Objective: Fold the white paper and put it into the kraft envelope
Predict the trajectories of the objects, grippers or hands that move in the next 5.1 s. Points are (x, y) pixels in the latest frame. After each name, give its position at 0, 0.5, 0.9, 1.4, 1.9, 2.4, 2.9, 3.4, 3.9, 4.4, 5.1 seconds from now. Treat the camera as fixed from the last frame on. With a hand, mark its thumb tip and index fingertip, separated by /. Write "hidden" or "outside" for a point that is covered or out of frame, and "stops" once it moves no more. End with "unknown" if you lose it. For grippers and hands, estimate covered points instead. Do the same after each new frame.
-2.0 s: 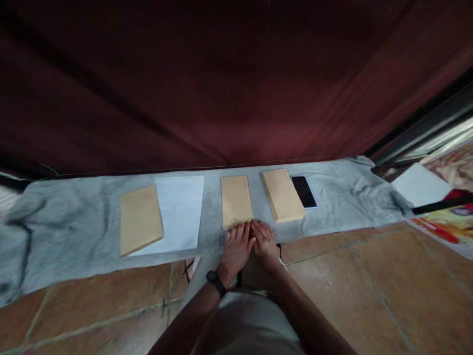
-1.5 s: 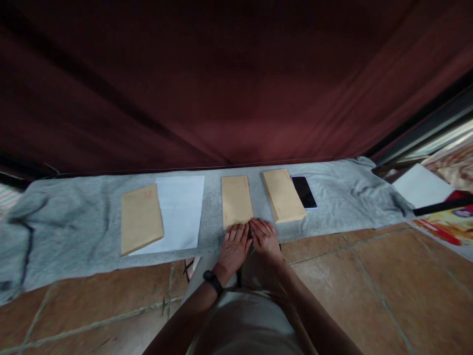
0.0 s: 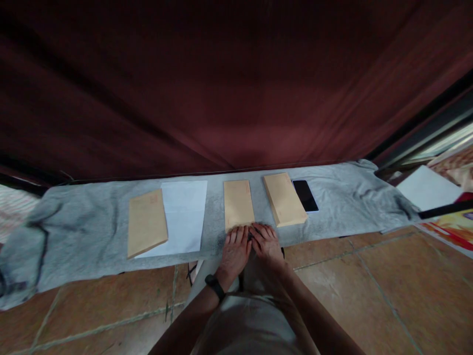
left hand: (249, 242)/(248, 229) (238, 243)/(238, 230) (248, 241)/(249, 228) (243, 240)/(244, 228) (243, 241)/(244, 228) (246, 241)/(246, 229) (247, 241)/(246, 230) (246, 240)/(249, 231) (253, 233)/(255, 228) (251, 225)/(255, 222) (231, 228)/(223, 230)
right hand: (254, 240)/(248, 229) (255, 239)/(248, 228) (255, 239)/(249, 229) (257, 239)/(252, 228) (254, 238)/(250, 226) (257, 236)/(253, 225) (258, 236)/(254, 226) (259, 237)/(254, 225) (258, 237)/(254, 224) (259, 236)/(254, 224) (259, 231)/(254, 221)

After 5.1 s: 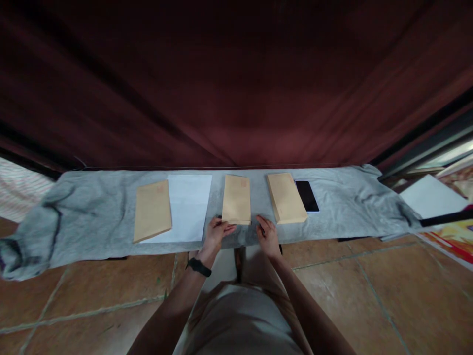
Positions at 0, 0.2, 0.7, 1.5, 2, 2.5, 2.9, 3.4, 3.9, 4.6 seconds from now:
left hand: (232, 221)/(225, 223) (233, 222)/(228, 222) (229, 222)/(227, 220) (237, 237)/(233, 224) (245, 237)/(244, 223) (238, 237)/(236, 222) (238, 238)/(231, 222) (240, 238)/(244, 223) (241, 239)/(242, 224) (234, 232)/(233, 223)
right hand: (259, 227)/(255, 217) (255, 230)/(249, 218) (245, 234)/(239, 222) (245, 235)/(241, 223) (251, 235)/(248, 222) (252, 235)/(250, 222) (254, 235)/(252, 222) (246, 237)/(242, 224) (250, 237)/(246, 223) (257, 224)/(255, 217)

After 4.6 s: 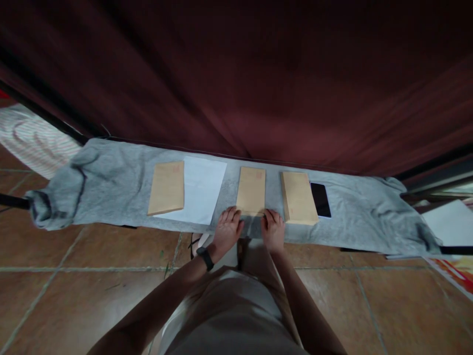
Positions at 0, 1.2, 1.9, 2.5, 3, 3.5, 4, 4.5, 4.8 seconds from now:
kraft envelope: (251, 190) (253, 185) (252, 187) (252, 186) (251, 189) (239, 200) (239, 200) (254, 190) (253, 191)
left hand: (241, 222)/(241, 213) (251, 213)/(247, 212) (248, 213)/(246, 212) (245, 211)/(246, 211) (239, 205)/(239, 202) (211, 182)/(212, 186) (212, 187)/(209, 191) (234, 201)/(232, 201) (254, 219)/(251, 217)
right hand: (264, 219)/(263, 211) (258, 214)/(259, 212) (256, 212)/(256, 212) (261, 213)/(259, 214) (260, 215)/(258, 219) (256, 217)/(254, 222) (258, 218)/(254, 217) (265, 214)/(266, 219) (261, 215)/(261, 219)

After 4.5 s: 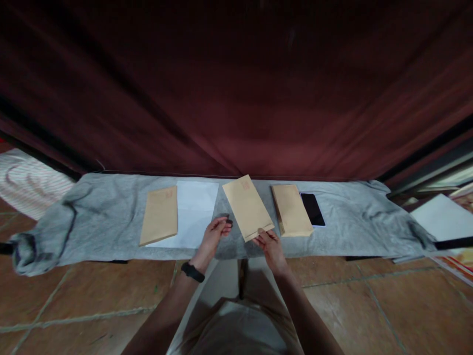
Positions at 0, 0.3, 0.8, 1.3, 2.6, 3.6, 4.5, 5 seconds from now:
kraft envelope: (248, 207) (247, 208) (260, 201) (237, 208) (246, 209) stops
left hand: (228, 220)/(227, 220) (249, 236)/(247, 235) (247, 223)/(243, 223) (247, 229)/(246, 225) (248, 249)/(252, 234) (250, 252)/(251, 235) (247, 254)/(244, 237) (243, 251)/(242, 236)
right hand: (260, 230)/(262, 235) (256, 232)/(257, 236) (270, 222)/(266, 223) (248, 240)/(242, 229) (254, 246)/(249, 232) (255, 246)/(250, 233) (261, 245)/(258, 233) (262, 233)/(259, 228)

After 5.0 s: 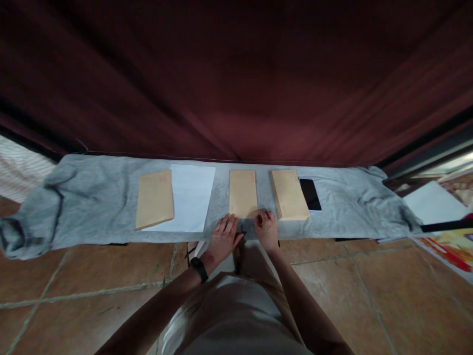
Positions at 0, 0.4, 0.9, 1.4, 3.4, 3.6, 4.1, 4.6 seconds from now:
kraft envelope: (243, 194) (243, 193) (250, 189) (289, 190) (286, 193) (287, 192) stops
left hand: (240, 235)/(239, 220) (233, 223)/(233, 212) (249, 216)/(247, 210) (287, 210)/(284, 204) (276, 210)/(278, 201) (276, 209)/(277, 200) (278, 215)/(278, 201) (262, 227)/(266, 212)
right hand: (258, 218)/(256, 213) (252, 210)/(255, 212) (270, 211)/(270, 212) (310, 210)/(306, 209) unknown

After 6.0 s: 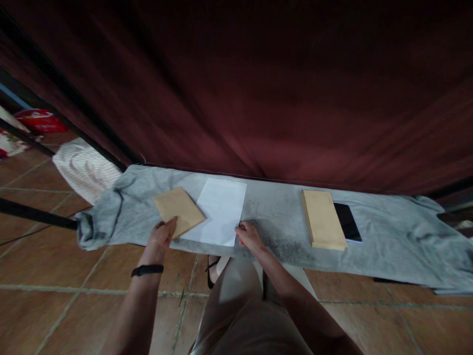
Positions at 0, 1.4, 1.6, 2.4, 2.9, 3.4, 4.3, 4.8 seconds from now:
thin stack of kraft envelopes: (179, 211) (212, 203) stops
white paper sheet: (216, 211) (266, 217) stops
left hand: (178, 219)/(176, 218) (205, 211)/(201, 206) (202, 212)/(197, 206) (268, 235)/(273, 221) (267, 220)/(268, 207) (263, 209)/(262, 197) (267, 244)/(272, 229) (267, 245)/(270, 231)
right hand: (235, 230)/(234, 230) (290, 235)/(290, 238) (290, 236)/(289, 237) (272, 237)/(272, 223) (271, 238)/(271, 226) (271, 239)/(271, 225) (273, 240)/(271, 226) (268, 222)/(263, 213)

